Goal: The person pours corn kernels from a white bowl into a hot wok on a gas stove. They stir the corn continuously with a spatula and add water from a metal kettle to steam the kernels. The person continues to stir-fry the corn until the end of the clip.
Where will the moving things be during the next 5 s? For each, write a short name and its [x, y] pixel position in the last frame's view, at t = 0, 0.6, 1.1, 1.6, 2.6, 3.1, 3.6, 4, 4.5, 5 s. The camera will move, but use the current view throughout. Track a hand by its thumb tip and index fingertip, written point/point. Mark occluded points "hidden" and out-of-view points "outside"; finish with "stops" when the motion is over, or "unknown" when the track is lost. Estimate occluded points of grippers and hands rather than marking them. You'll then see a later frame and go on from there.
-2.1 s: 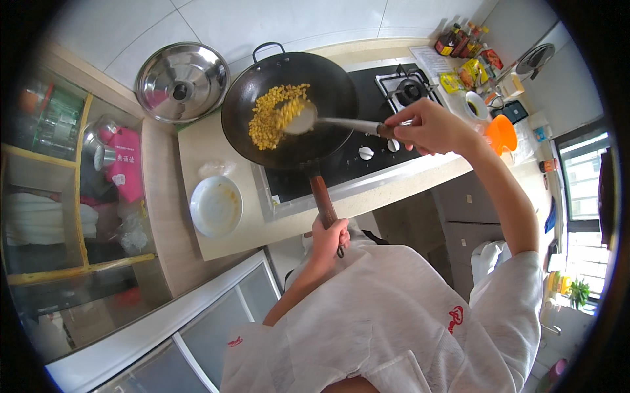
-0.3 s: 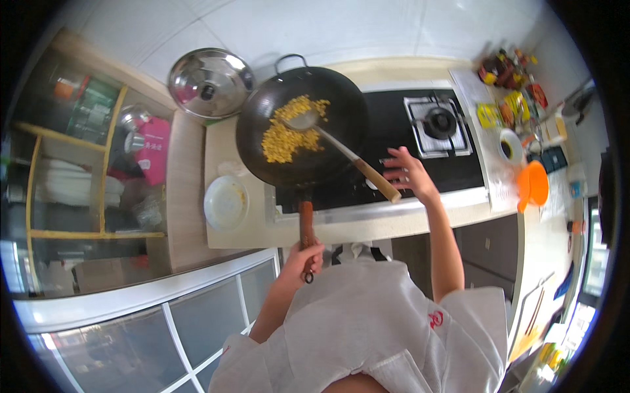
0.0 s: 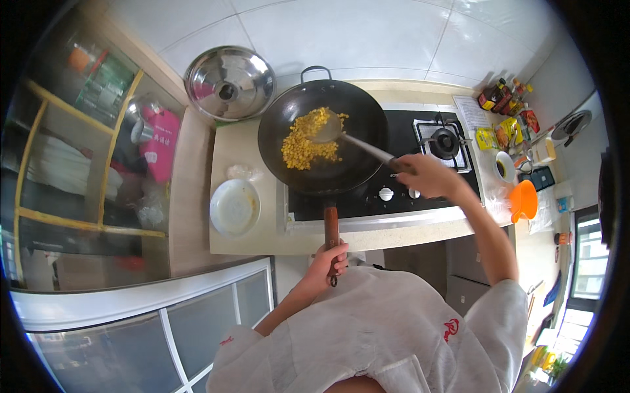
metal spatula with wooden handle: [366, 148] [345, 147] [350, 147] [346, 135] [380, 125] [335, 82] [330, 98] [284, 82] [298, 91] [342, 110]
left hand: [346, 245]/[343, 244] [362, 246]/[353, 245] stops
right hand: [399, 178]/[397, 170] [376, 140]/[389, 149] [385, 145]/[401, 155] [381, 131]/[393, 136] [417, 113]/[425, 113] [374, 57]/[357, 64] [369, 61]/[349, 72] [314, 43]/[300, 55] [329, 45]/[313, 57] [393, 113]/[369, 97]

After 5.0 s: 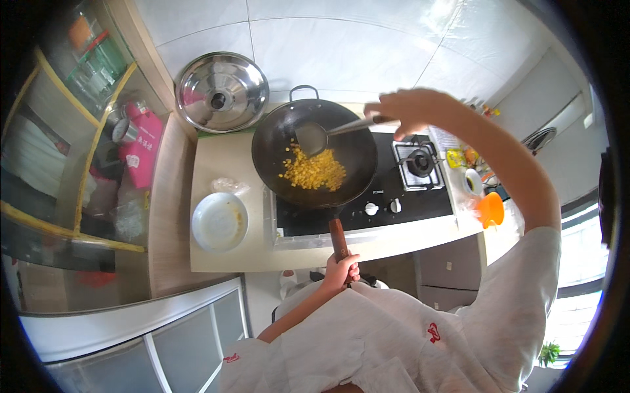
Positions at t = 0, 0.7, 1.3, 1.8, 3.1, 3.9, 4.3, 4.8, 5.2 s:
metal spatula with wooden handle: [346, 128] [371, 162] [349, 177] [364, 170] [337, 136] [342, 135] [367, 155] [349, 114] [389, 148]
left hand: [360, 255]/[350, 257] [370, 256]/[362, 258] [361, 262]/[352, 259] [349, 267]/[340, 262] [348, 263]/[340, 260] [348, 262]/[339, 261] [347, 263]/[337, 262] [332, 262]/[329, 256] [338, 260]/[333, 257]
right hand: [396, 133]/[374, 117] [412, 139]/[404, 137] [389, 165]/[388, 166] [400, 174]/[397, 175] [376, 137]/[369, 136] [377, 131]/[372, 134] [412, 153]/[395, 150] [379, 112]/[375, 109] [427, 129]/[414, 130]

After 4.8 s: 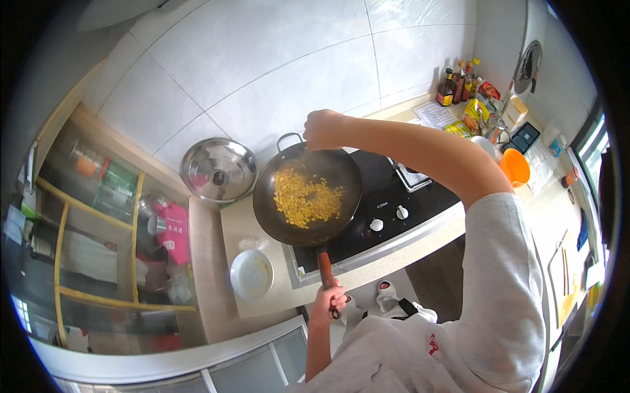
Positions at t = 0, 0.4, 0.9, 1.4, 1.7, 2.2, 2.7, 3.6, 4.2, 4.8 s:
metal spatula with wooden handle: [304, 159] [341, 177] [349, 200] [318, 207] [330, 206] [304, 183] [345, 214] [323, 200] [317, 152] [344, 180]
left hand: [342, 288]/[339, 283] [345, 285]/[341, 283] [354, 287]/[347, 285] [349, 285]/[342, 284] [352, 286]/[346, 284] [354, 284]/[346, 285] [351, 281]/[343, 290] [348, 281]/[345, 281] [357, 279]/[351, 279] [358, 280]/[351, 281]
right hand: [330, 143]/[326, 142] [369, 142]/[358, 148] [377, 184]/[372, 185] [364, 213]/[360, 208] [375, 214]/[370, 206] [342, 179]/[334, 178] [379, 223]/[368, 215] [362, 180]/[354, 179] [345, 116]/[337, 125] [377, 154]/[366, 153]

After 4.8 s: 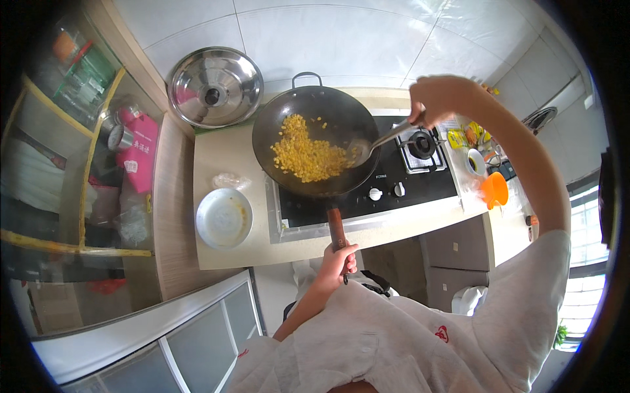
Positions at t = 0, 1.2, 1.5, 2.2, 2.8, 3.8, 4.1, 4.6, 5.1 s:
metal spatula with wooden handle: [385, 139] [353, 144] [318, 116] [365, 163] [344, 150] [343, 143] [350, 139] [352, 142] [356, 146]
left hand: [357, 246]/[348, 246] [358, 249]/[350, 250] [357, 248]/[350, 250] [288, 271]/[288, 281] [285, 276]/[291, 281] stops
right hand: [431, 127]/[416, 122] [404, 150]/[393, 146] [362, 118]/[352, 114] [413, 184]/[398, 177] [396, 169]/[382, 161] [398, 165]/[389, 155] [402, 164]/[394, 153] [404, 169]/[392, 156] [405, 184]/[401, 165]

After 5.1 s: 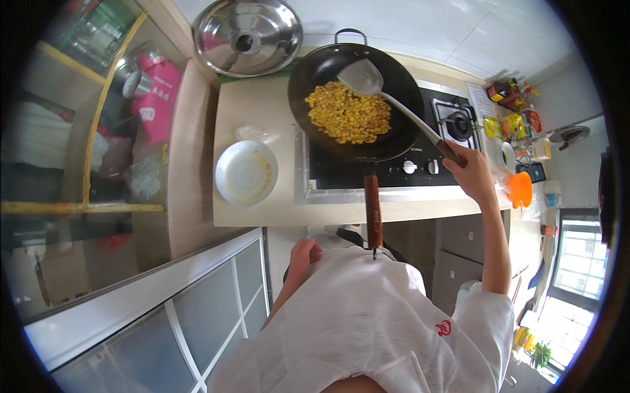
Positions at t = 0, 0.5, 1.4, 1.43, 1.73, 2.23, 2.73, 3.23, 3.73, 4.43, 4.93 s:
metal spatula with wooden handle: [406, 112] [396, 133] [411, 129] [411, 129] [411, 127] [414, 122] [417, 129] [323, 144] [265, 168] [254, 188] [249, 200]
steel kettle: hidden [519, 154] [519, 154] [519, 154] [515, 154] [527, 153] [535, 135] [446, 94] [438, 84] [428, 98] [422, 95]
left hand: [311, 239]/[316, 245] [307, 226]/[313, 229] [389, 187]/[369, 186] [398, 183]/[378, 185] [423, 175]/[414, 184] [416, 165]/[419, 176] [412, 214]/[414, 228] [324, 247]/[329, 262] [282, 256]/[287, 267] [275, 268]/[283, 279] [275, 278]/[284, 288]
right hand: [450, 163]/[448, 142] [431, 173]/[429, 159] [521, 162]/[520, 165] [522, 166]/[521, 170] [524, 164]/[520, 166] [540, 161]/[537, 163] [564, 155]/[557, 148] [482, 87]/[487, 100] [466, 69]/[475, 81] [454, 78]/[460, 90] [443, 72]/[451, 84]

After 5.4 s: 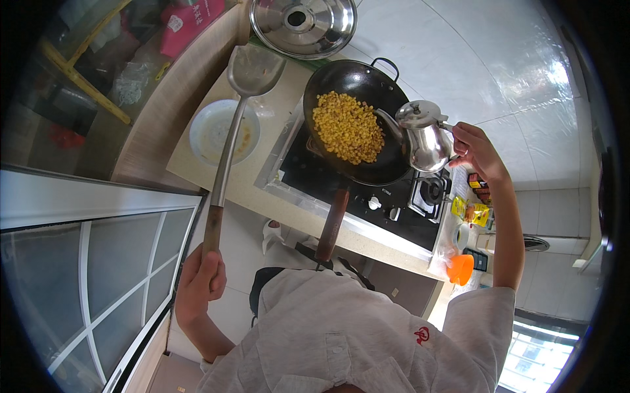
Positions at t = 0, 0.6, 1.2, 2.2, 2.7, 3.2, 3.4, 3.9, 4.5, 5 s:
metal spatula with wooden handle: [227, 152] [241, 143] [341, 150] [394, 147] [414, 166] [427, 183] [411, 173] [438, 153] [423, 145] [394, 145]
steel kettle: [426, 138] [443, 151] [448, 145] [470, 236] [468, 233] [491, 239] [491, 239] hidden hidden hidden
left hand: [212, 248]/[216, 265] [216, 243]/[222, 261] [301, 247]/[301, 261] [372, 195]/[377, 211] [396, 212]/[404, 227] [438, 245]/[434, 253] [427, 251]/[421, 245] [344, 228]/[333, 223] [340, 238]/[332, 233] [339, 238]/[333, 234]
right hand: [455, 127]/[456, 140] [472, 147]/[473, 158] [478, 172]/[475, 187] [477, 247]/[474, 253] [470, 246]/[468, 244] [463, 242]/[445, 241] [412, 207]/[404, 215] [476, 164]/[479, 160] [475, 165]/[471, 160] [440, 163]/[442, 168]

